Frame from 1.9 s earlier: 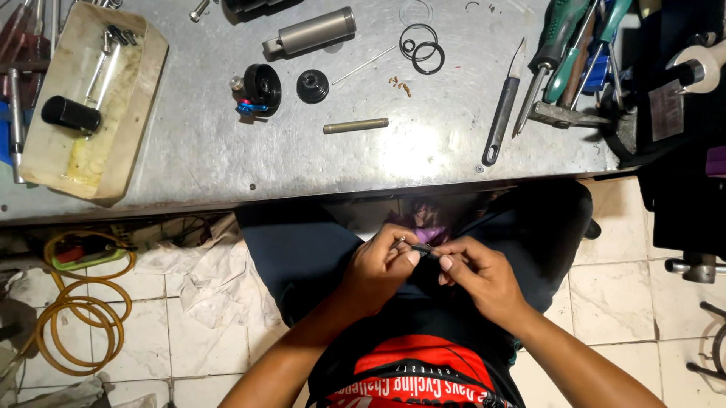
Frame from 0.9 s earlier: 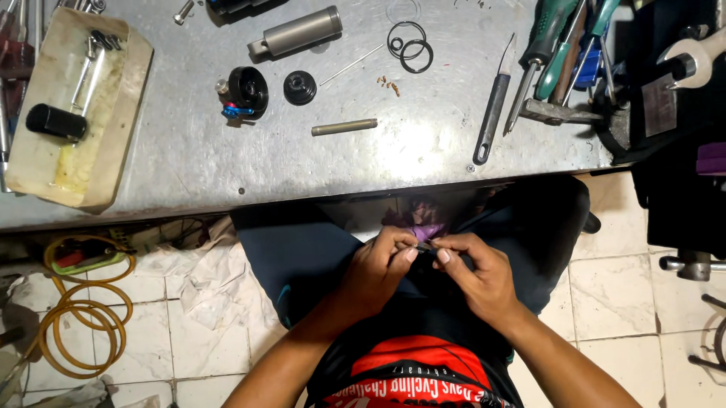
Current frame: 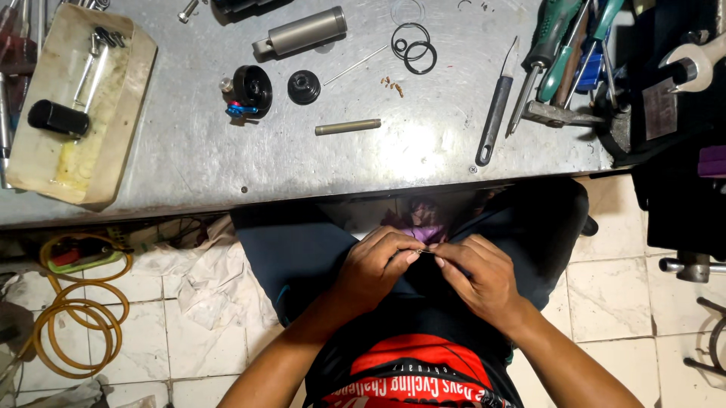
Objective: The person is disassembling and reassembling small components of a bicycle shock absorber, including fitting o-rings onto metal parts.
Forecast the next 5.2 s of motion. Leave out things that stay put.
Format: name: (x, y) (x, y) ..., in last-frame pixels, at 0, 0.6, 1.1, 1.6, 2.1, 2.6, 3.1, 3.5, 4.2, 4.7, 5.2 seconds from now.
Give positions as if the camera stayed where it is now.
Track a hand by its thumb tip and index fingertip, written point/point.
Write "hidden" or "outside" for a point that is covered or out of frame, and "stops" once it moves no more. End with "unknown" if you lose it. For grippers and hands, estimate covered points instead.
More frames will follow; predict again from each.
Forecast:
thin metal needle pick: (428, 252) (425, 253) (424, 250) (419, 253) (419, 256) (421, 254) (420, 253) (415, 258) (414, 265) (421, 254) (421, 253)
left hand: (415, 250)/(420, 246) (412, 250)/(416, 249) (411, 248)/(413, 246) (406, 246)/(409, 245) (406, 247)/(408, 247) (407, 250)/(410, 251) (406, 249)/(406, 251) (404, 248)/(401, 253) (405, 250)/(404, 253) (406, 251)/(412, 247) (409, 252)/(414, 249)
right hand: (437, 256)/(429, 251) (437, 259)/(429, 251) (433, 261)/(427, 255) (426, 263)/(421, 257) (429, 264)/(423, 259) (429, 262)/(422, 258) (429, 262)/(422, 256) (429, 265)/(420, 263) (426, 273)/(417, 270) (429, 265)/(423, 257) (429, 262)/(424, 257)

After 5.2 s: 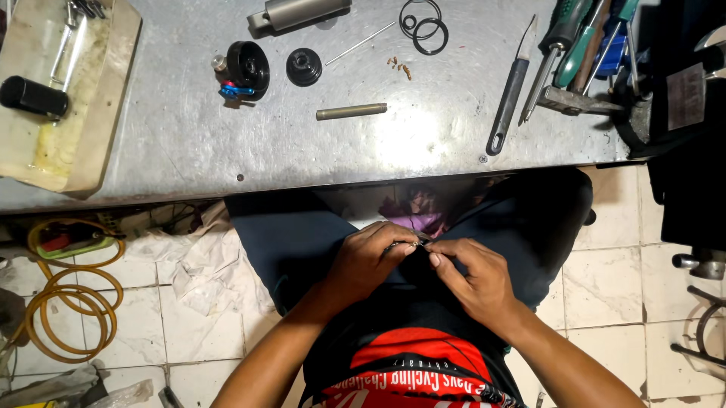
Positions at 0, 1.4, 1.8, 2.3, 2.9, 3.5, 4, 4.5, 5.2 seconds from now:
tiny brass valve part: (415, 243) (418, 247) (417, 247) (416, 247) (417, 250) (420, 244) (404, 241) (402, 239) (443, 117)
thin metal needle pick: (424, 246) (426, 248) (426, 248) (424, 252) (423, 256) (428, 247) (429, 244) (430, 241) (474, 123)
left hand: (412, 245)/(416, 241) (416, 245)/(416, 245) (416, 247)/(416, 246) (415, 249)/(409, 251) (416, 252)/(418, 253) (417, 247)/(422, 238) (421, 246)/(422, 243) (420, 241)/(412, 247) (440, 132)/(450, 121)
right hand: (433, 255)/(427, 249) (435, 253)/(429, 250) (438, 257)/(431, 248) (429, 253)/(428, 252) (436, 263)/(426, 262) (436, 259)/(427, 250) (433, 258)/(424, 253) (439, 247)/(432, 242) (485, 135)/(483, 119)

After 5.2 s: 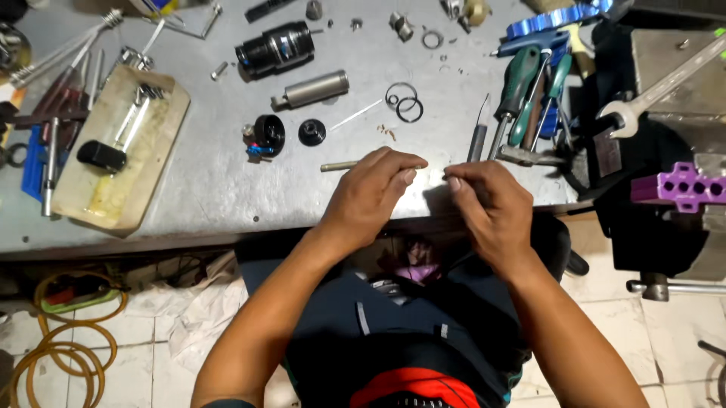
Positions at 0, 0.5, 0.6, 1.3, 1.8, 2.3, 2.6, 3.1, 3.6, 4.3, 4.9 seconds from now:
slim brass-colored metal tube: (345, 165) (345, 165) (345, 165) (345, 165) (345, 165) (349, 130) (345, 103) (337, 103) stops
thin metal needle pick: (442, 176) (437, 153) (437, 156) (432, 156) (437, 150) (440, 148) (440, 145) (438, 151) (431, 156) (427, 163) (428, 164)
left hand: (414, 181)/(422, 173) (417, 161)/(428, 154) (418, 164)/(429, 157) (416, 164)/(423, 156) (394, 215)/(388, 201) (346, 139)/(334, 139) (338, 110)/(328, 101) (418, 161)/(421, 155) (418, 162)/(427, 155) (419, 162)/(428, 155) (421, 163)/(433, 155)
right hand: (451, 184)/(449, 173) (450, 160)/(445, 150) (449, 162)/(443, 154) (445, 164)/(438, 156) (450, 158)/(444, 150) (452, 157)/(447, 150) (454, 154)/(449, 148) (451, 160)/(445, 152) (443, 166)/(436, 160) (438, 167)/(430, 163) (438, 167)/(430, 165)

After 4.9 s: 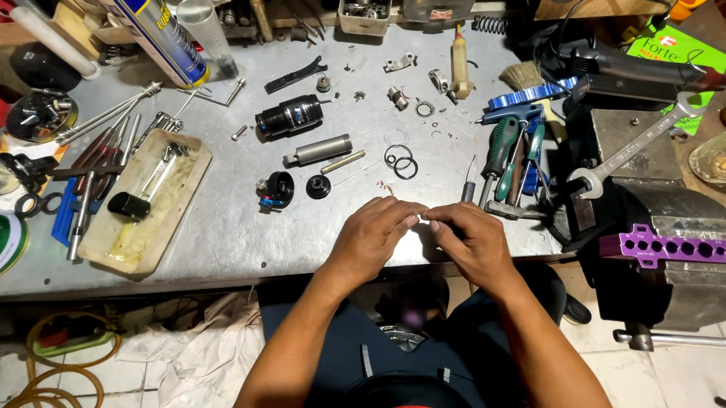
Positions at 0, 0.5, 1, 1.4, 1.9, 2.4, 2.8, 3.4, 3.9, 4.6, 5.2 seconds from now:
left hand: (417, 216)/(428, 209) (414, 216)/(425, 207) (414, 220)/(417, 213) (413, 220)/(415, 213) (414, 219)/(416, 215) (413, 219)/(415, 214) (411, 218)/(416, 211) (410, 216)/(416, 211) (412, 220)/(415, 216) (409, 217)/(408, 215) (413, 217)/(419, 213)

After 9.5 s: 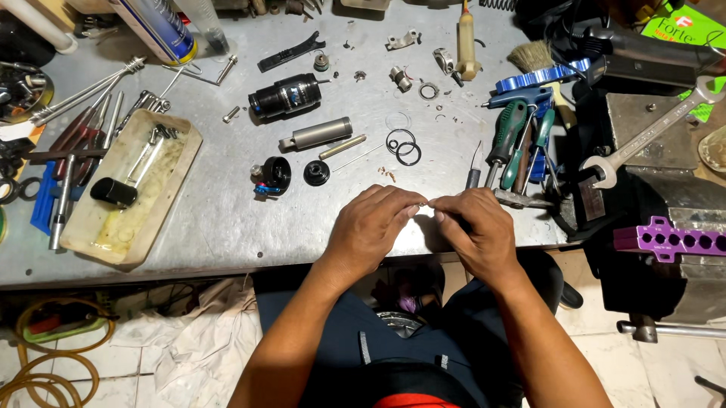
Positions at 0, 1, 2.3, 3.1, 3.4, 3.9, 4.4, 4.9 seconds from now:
tiny brass valve part: (421, 205) (411, 196) (418, 203) (419, 207) (419, 205) (413, 209) (406, 206) (403, 203)
left hand: (416, 207)/(422, 202) (411, 205)/(415, 194) (410, 204)/(420, 199) (413, 206)/(421, 202) (413, 207)/(419, 201) (417, 212)/(418, 205) (414, 207)/(413, 211) (409, 202)/(400, 213)

